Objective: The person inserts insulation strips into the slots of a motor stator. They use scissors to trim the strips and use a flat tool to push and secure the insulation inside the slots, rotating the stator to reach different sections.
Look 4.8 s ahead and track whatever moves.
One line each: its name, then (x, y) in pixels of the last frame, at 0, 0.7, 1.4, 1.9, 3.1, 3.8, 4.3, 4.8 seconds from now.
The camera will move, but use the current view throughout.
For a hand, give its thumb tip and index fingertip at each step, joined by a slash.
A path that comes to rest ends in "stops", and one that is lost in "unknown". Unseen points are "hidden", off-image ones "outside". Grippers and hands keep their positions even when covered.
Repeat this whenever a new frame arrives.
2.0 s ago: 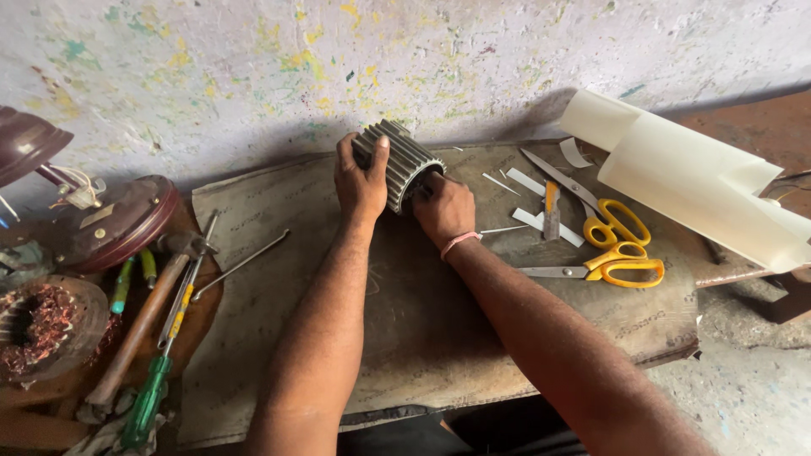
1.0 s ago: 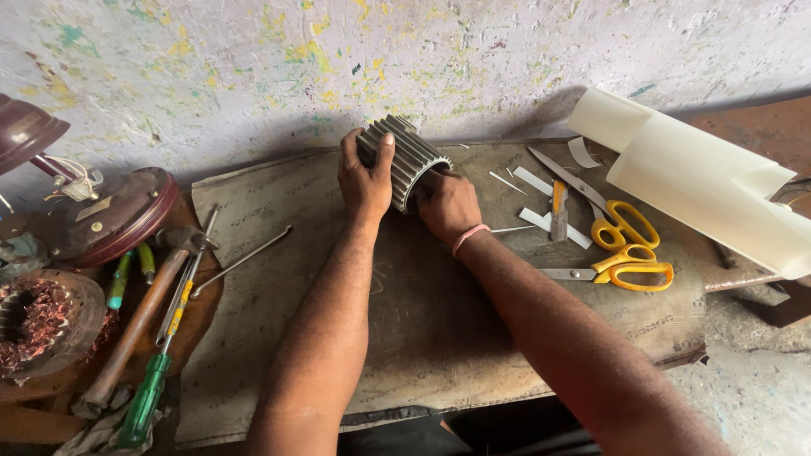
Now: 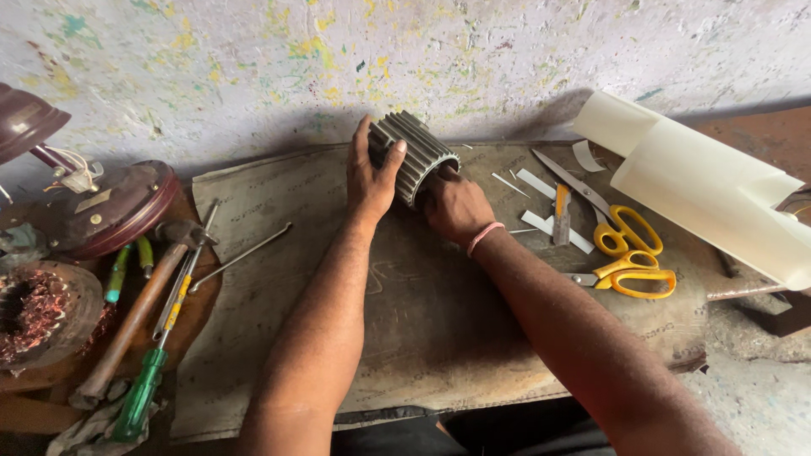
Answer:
left hand: (403, 144)/(367, 115) (403, 144)/(368, 115) (404, 144)/(370, 115) (403, 144)/(369, 115) (401, 152)/(365, 121) (392, 160)/(392, 143) stops
right hand: (430, 200)/(426, 184) (429, 195)/(429, 188) (426, 202)/(431, 187) (427, 202)/(428, 185) (452, 176)/(470, 159) (439, 191)/(457, 164) (438, 186)/(459, 163) (434, 186)/(457, 164)

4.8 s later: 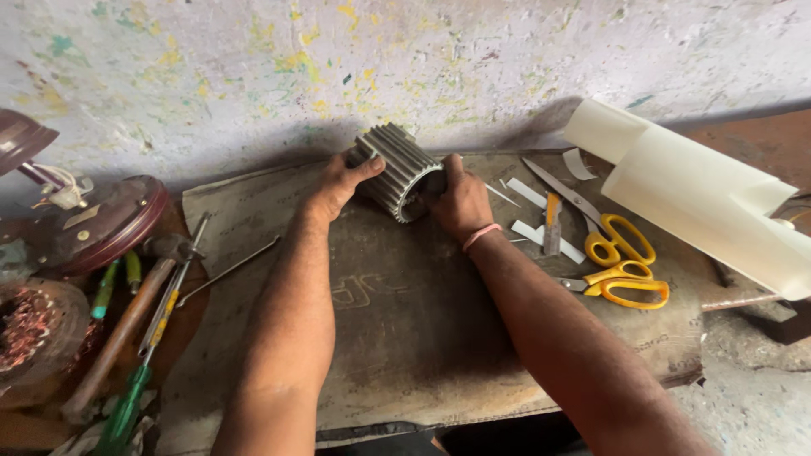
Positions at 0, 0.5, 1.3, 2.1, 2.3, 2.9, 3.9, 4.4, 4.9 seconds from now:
finned metal motor stator: (400, 171) (401, 172) (404, 164) (421, 148) (424, 156) (432, 152) (447, 176) (446, 170) (444, 169)
flat blade tool with orange handle: (553, 223) (553, 223) hidden (529, 210) (518, 215) (522, 215) (480, 221) (450, 205) (442, 203)
left hand: (379, 164)/(381, 152) (379, 163)/(377, 154) (387, 157)/(353, 122) (423, 194)/(381, 109) (418, 187)/(396, 109) (424, 148)/(425, 107) (472, 150)/(437, 107) (476, 160)/(447, 118) (474, 161)/(446, 118)
right hand: (422, 191)/(443, 169) (421, 194)/(444, 172) (510, 156)/(521, 145) (521, 208)/(528, 209) (515, 211)/(523, 217) (544, 217)/(523, 207) (492, 231)/(493, 222) (454, 216)/(452, 202) (447, 226)/(444, 211)

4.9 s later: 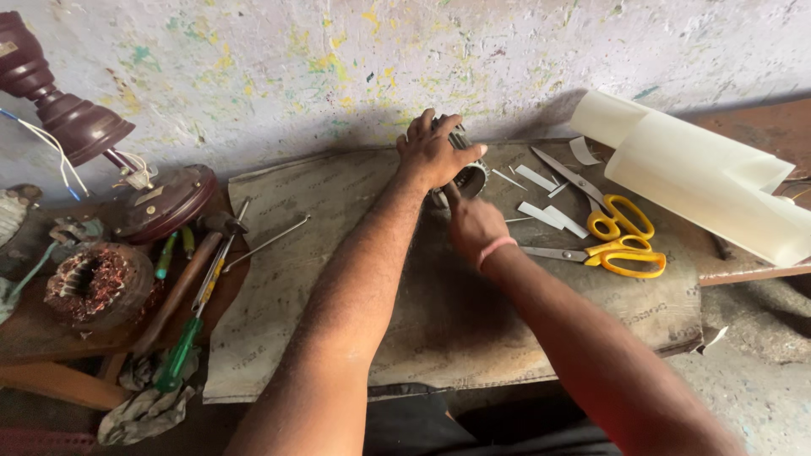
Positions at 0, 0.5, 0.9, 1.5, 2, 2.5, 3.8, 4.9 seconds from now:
right hand: (458, 216)/(456, 202) (451, 209)/(452, 206) (449, 205)/(445, 195) (459, 232)/(449, 194) (449, 213)/(447, 198) (445, 206)/(444, 206) (470, 236)/(460, 203) (450, 209)/(440, 198)

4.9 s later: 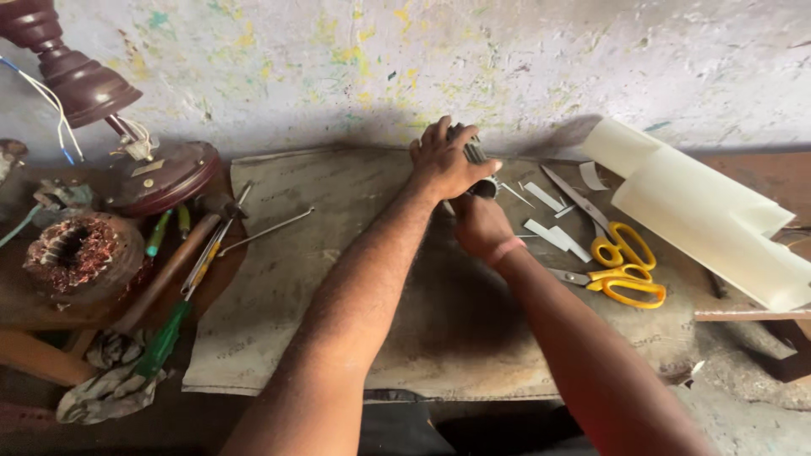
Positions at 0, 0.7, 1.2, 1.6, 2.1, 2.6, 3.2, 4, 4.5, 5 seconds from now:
flat blade tool with orange handle: hidden (462, 208) (458, 210) (459, 209) (476, 220) (467, 210) (461, 207) (462, 205) (462, 204) hidden
right hand: (461, 216)/(452, 204) (470, 231)/(457, 202) (464, 226)/(458, 219) (471, 240)/(460, 209) (490, 249)/(475, 220) (470, 228)/(462, 192) (471, 235)/(467, 211) (452, 201)/(449, 194) (458, 209)/(462, 196) (456, 206)/(457, 202)

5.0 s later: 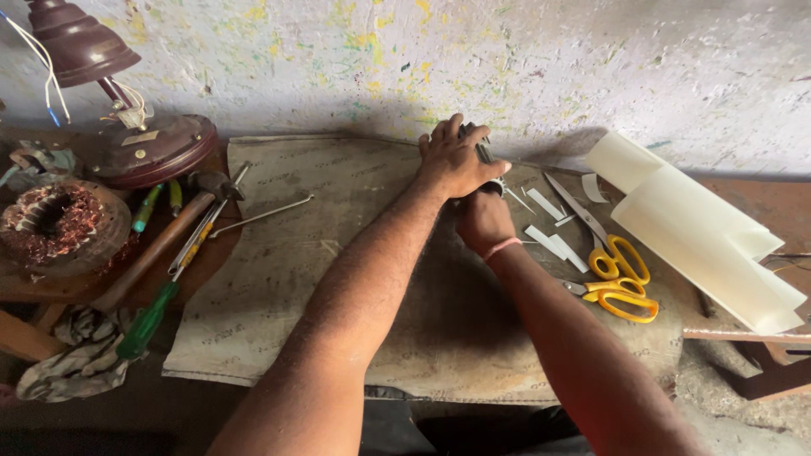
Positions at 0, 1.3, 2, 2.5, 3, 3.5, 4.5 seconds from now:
flat blade tool with orange handle: hidden (479, 202) (479, 202) (480, 202) (481, 207) (483, 209) (503, 209)
left hand: (505, 171)/(485, 128) (514, 156)/(498, 134) (514, 163)/(503, 139) (515, 163)/(507, 138) (516, 163)/(508, 140) (516, 162)/(508, 141) (510, 162)/(503, 141)
right hand: (463, 209)/(464, 205) (485, 225)/(480, 192) (473, 216)/(473, 205) (484, 227)/(478, 192) (487, 224)/(473, 199) (477, 244)/(483, 200) (512, 247)/(509, 213)

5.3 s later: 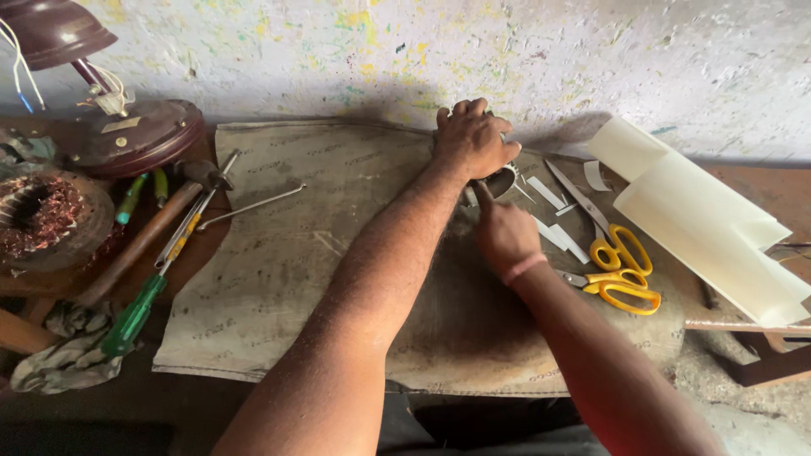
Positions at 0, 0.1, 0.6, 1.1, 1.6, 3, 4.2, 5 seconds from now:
left hand: (514, 153)/(506, 130) (516, 151)/(507, 130) (516, 153)/(509, 130) (520, 152)/(510, 128) (513, 151)/(505, 128) (482, 192)/(476, 127) (488, 131)/(471, 106) (492, 131)/(478, 105)
right hand: (488, 216)/(481, 183) (478, 201)/(477, 187) (478, 199)/(477, 195) (474, 196)/(474, 190) (474, 196)/(470, 181) (475, 211)/(471, 201) (491, 202)/(487, 188) (484, 204)/(478, 186)

